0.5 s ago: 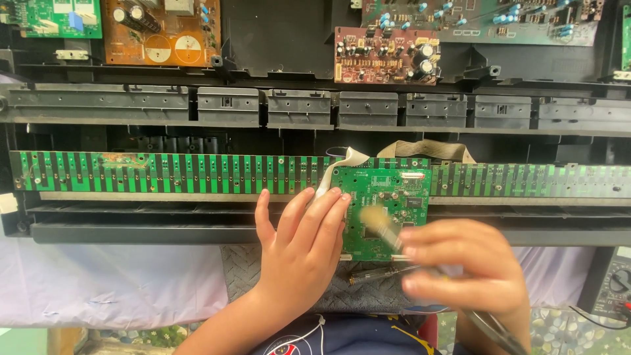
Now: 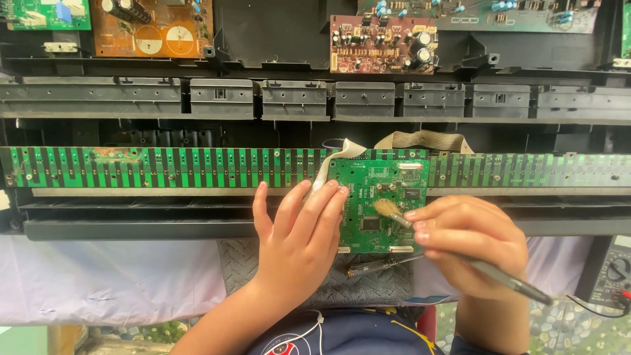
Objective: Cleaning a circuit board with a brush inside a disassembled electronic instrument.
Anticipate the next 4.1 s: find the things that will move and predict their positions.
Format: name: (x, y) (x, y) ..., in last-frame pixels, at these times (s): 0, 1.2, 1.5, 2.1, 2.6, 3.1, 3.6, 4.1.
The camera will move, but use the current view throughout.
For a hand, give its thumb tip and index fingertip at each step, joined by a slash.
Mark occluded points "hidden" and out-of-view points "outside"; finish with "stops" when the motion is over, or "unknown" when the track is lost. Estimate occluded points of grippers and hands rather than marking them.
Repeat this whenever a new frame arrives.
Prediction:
small brush with gray handle: (461, 252) (466, 244) (465, 245) (467, 265) (458, 274) (482, 247) (477, 212) (469, 204)
clear-handled screwdriver: (383, 265) (383, 265) (383, 265) (392, 274) (351, 270) (328, 259) stops
left hand: (332, 206)/(344, 191) (357, 300)/(339, 276) (343, 316)/(324, 299) (360, 282)/(358, 282) (324, 280)/(318, 278) (315, 290)/(301, 267) (353, 225)/(348, 189) (346, 207)/(343, 189)
right hand: (425, 249)/(419, 238) (438, 230)/(434, 221) (435, 234)/(428, 222) (432, 254)/(427, 226) (425, 265)/(422, 231) (454, 251)/(454, 219) (438, 221)/(434, 209) (446, 215)/(426, 191)

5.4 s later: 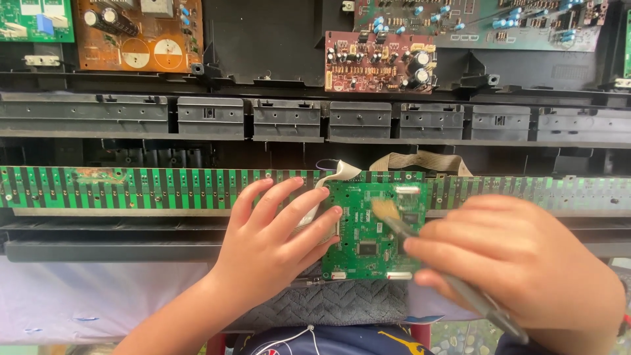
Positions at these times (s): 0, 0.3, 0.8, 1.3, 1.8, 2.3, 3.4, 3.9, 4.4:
small brush with gray handle: (449, 274) (434, 284) (414, 308) (435, 298) (432, 283) (402, 316) (447, 304) (475, 285) (492, 281)
right hand: (419, 282)/(415, 254) (405, 300)/(402, 275) (389, 323)/(406, 301) (406, 310)/(401, 283) (403, 289)/(401, 269) (386, 344)/(389, 321) (420, 321)/(427, 302) (441, 299)/(434, 270) (449, 304)/(436, 259)

